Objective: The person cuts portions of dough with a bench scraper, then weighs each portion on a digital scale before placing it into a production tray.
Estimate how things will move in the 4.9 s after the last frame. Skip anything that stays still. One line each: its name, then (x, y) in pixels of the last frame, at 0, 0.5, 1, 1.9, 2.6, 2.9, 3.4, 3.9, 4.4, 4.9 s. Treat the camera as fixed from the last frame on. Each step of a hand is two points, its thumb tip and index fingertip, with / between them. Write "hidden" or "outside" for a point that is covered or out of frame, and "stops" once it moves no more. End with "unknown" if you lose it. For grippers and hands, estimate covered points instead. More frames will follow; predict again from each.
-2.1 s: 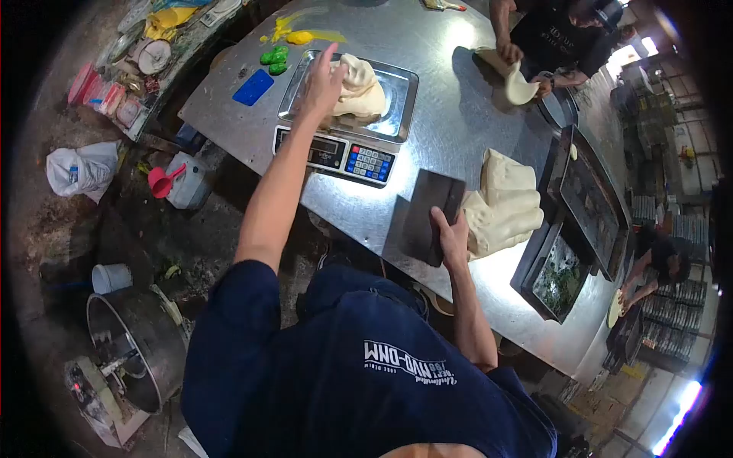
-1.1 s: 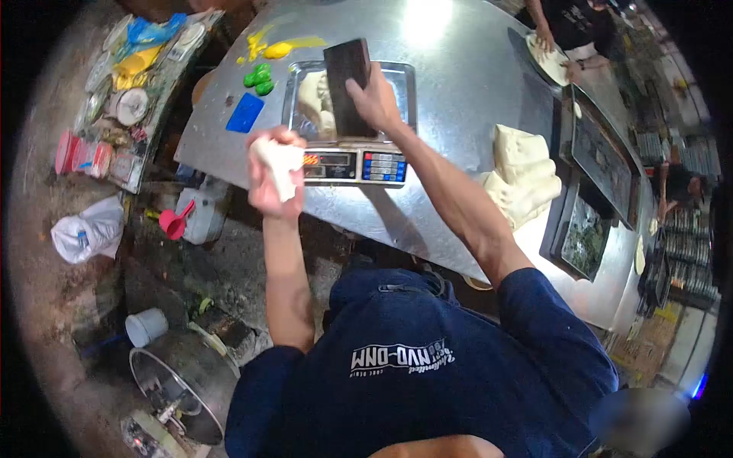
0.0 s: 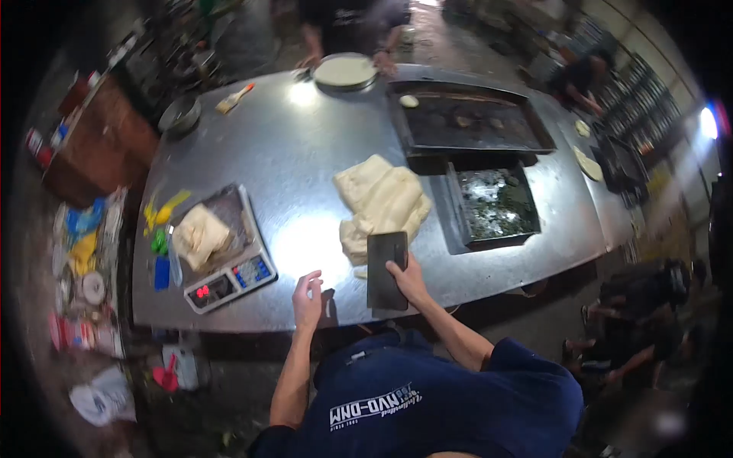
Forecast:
dark rectangular bench scraper: (387, 270) (323, 272) (295, 274) (171, 240) (354, 285) (405, 278) (374, 232) (387, 237) (376, 234) (359, 229)
left hand: (316, 281)/(317, 274) (241, 350)/(244, 344) (206, 282)/(208, 278) (183, 256)/(183, 249) (276, 292)/(277, 283) (349, 218)/(343, 203) (348, 274)/(349, 265) (340, 253)/(335, 243) (346, 243)/(342, 239) (226, 237)/(212, 232)
right hand: (391, 262)/(397, 253) (319, 264)/(323, 255) (291, 267)/(300, 257) (179, 251)/(178, 238) (353, 282)/(362, 272) (405, 275)/(412, 267) (377, 220)/(382, 213) (390, 226)/(397, 218) (380, 226)/(389, 218) (359, 219)/(367, 213)

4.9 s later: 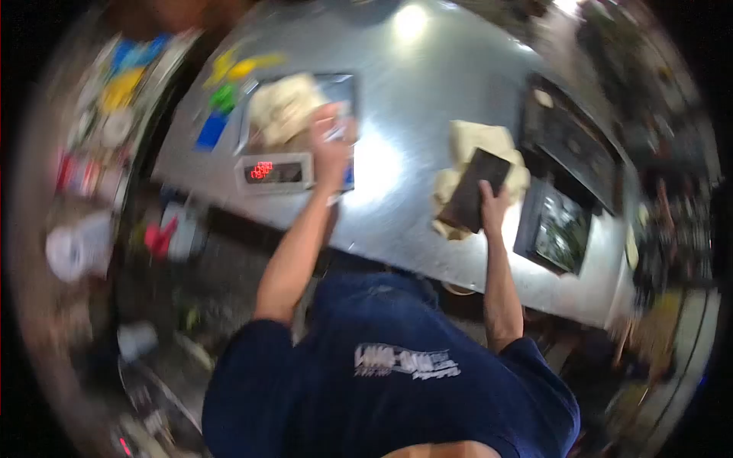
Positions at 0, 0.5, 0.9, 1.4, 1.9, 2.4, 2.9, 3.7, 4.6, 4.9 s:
dark rectangular bench scraper: (474, 190) (496, 200) (500, 228) (445, 219) (466, 198) stops
large pale dough portion: (285, 108) (285, 108) (285, 108) (285, 108) (285, 108) (285, 108) (282, 104) (350, 111) (399, 235) (401, 190)
left hand: (349, 125)/(333, 111) (323, 106)/(324, 97) (459, 202)/(458, 195) (426, 194)/(423, 192) (347, 199)/(342, 186) (290, 117)/(281, 97) (287, 151)/(284, 143) (318, 129)/(316, 131) (414, 204)/(427, 204) (316, 192)/(328, 178)
right hand: (481, 182)/(485, 179) (507, 194)/(511, 192) (509, 223)/(512, 219) (451, 213)/(460, 202) (486, 187)/(496, 179) (442, 149)/(448, 138) (292, 124)/(277, 109) (366, 81)/(380, 76) (447, 213)/(420, 203) (422, 212)/(445, 180)

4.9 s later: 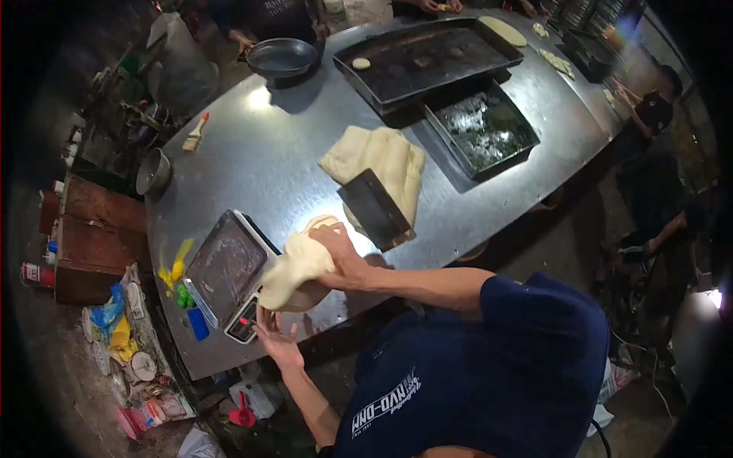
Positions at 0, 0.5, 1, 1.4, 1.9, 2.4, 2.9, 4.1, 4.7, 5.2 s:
large pale dough portion: (300, 270) (342, 310) (421, 278) (440, 279) (424, 301) (389, 318) (281, 295) (335, 274) (495, 302) (688, 313)
left hand: (251, 326)/(260, 305) (335, 313)/(329, 286) (406, 256)/(403, 248) (405, 267)/(408, 261) (405, 288)/(395, 267) (371, 280)/(374, 284) (224, 317)/(210, 285) (312, 273)/(317, 268) (377, 304)/(380, 302) (510, 266)/(514, 261)
right hand: (308, 281)/(302, 244) (337, 311)/(334, 306) (444, 229)/(414, 223) (455, 243)/(438, 247) (437, 283)/(400, 264) (376, 287)/(377, 273) (315, 318)/(292, 307) (323, 261)/(330, 229) (495, 282)/(495, 278) (662, 270)/(663, 269)

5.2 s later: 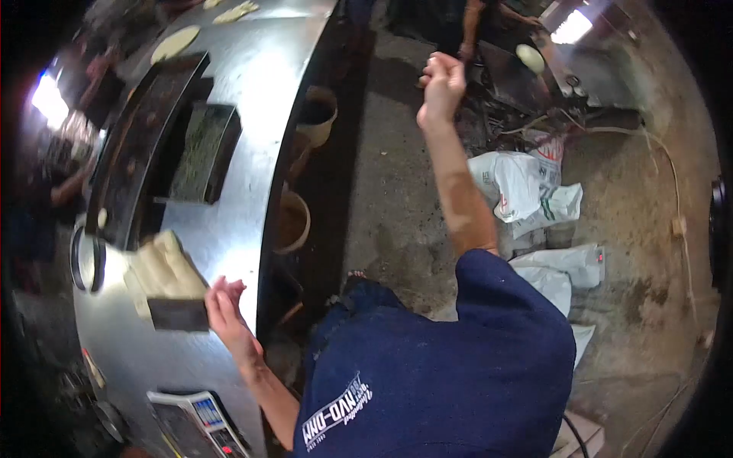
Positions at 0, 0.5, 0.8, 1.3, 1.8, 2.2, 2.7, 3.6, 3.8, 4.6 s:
dark rectangular bench scraper: (180, 314) (180, 314) (179, 314) (168, 298) (148, 301) (166, 317) (152, 256) (201, 305) (197, 305) (225, 256)
large pale dough portion: hidden hidden hidden hidden hidden (175, 320) (167, 314) (195, 369) (175, 431) (171, 440)
left hand: (217, 293)/(225, 278) outside outside (175, 342)/(175, 339) (184, 299)/(168, 298) (199, 308)/(186, 313) (192, 307)/(167, 309) (199, 366)/(191, 362) (174, 428)/(164, 438) (193, 316)/(193, 312)
right hand: (432, 60)/(434, 56) (198, 296)/(203, 292) (179, 319)/(174, 299) (156, 299)/(153, 289) (150, 301)/(144, 295) (164, 317)/(158, 314) (137, 260)/(137, 247) (185, 311)/(179, 293) (181, 312)/(175, 295) (205, 254)/(206, 248)

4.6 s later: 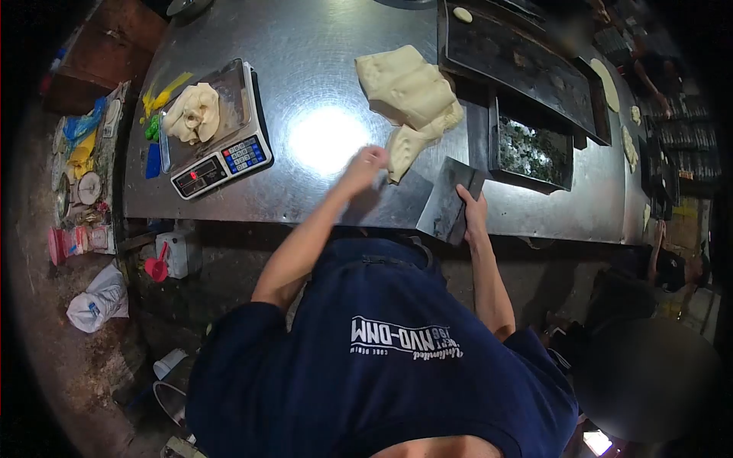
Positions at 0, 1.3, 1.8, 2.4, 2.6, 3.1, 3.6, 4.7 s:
dark rectangular bench scraper: (450, 200) (377, 167) (449, 207) (397, 163) (390, 153) (383, 150) (422, 191) (379, 154)
small dough strip: hidden hidden hidden (383, 167) (366, 171) hidden hidden hidden
small dough lump: hidden hidden hidden hidden hidden hidden (399, 148) (284, 188)
left hand: (384, 160)/(385, 156) (192, 111)/(176, 102) (393, 154)/(386, 140) (381, 171)/(378, 162) (365, 175)/(362, 169) (172, 121)/(171, 112) (263, 97)/(270, 88) (265, 182)/(281, 177)
right hand: (459, 187)/(461, 181) (375, 151)/(386, 144) (458, 195)/(466, 193) (394, 155)/(403, 143) (385, 136)/(398, 122) (380, 134)/(390, 125) (428, 177)/(436, 173) (375, 138)/(388, 128)

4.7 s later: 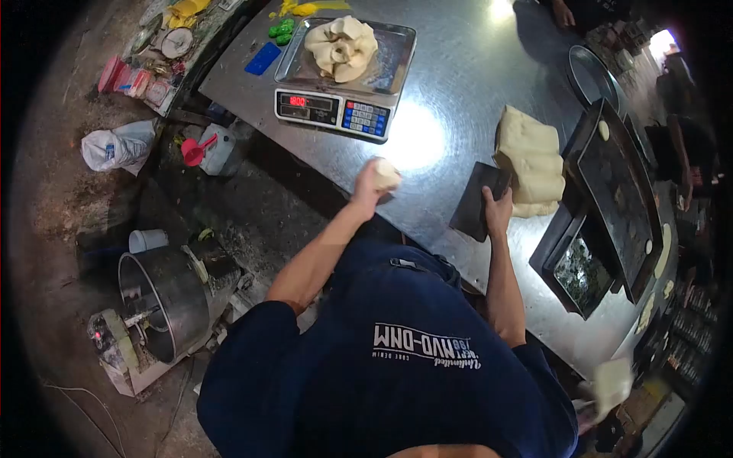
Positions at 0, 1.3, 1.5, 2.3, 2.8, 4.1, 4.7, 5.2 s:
dark rectangular bench scraper: (479, 200) (503, 185) stops
large pale dough portion: (341, 48) (345, 42) (342, 41) (449, 220) (482, 258) (451, 229) (453, 249) (458, 281)
small dough lump: (386, 175) (453, 139) stops
left hand: (375, 160)/(390, 164) (312, 78)/(312, 79) (325, 75)/(326, 72) (437, 189)/(452, 192) (489, 244)/(495, 241) (454, 182)/(460, 210) (461, 213)/(473, 222) (483, 287)/(481, 271)
right hand: (486, 187)/(499, 185) (334, 60)/(317, 43) (338, 34)/(347, 22) (480, 189)/(466, 184) (534, 235)/(516, 228) (495, 217)/(463, 218) (511, 241)/(474, 230) (497, 261)/(483, 243)

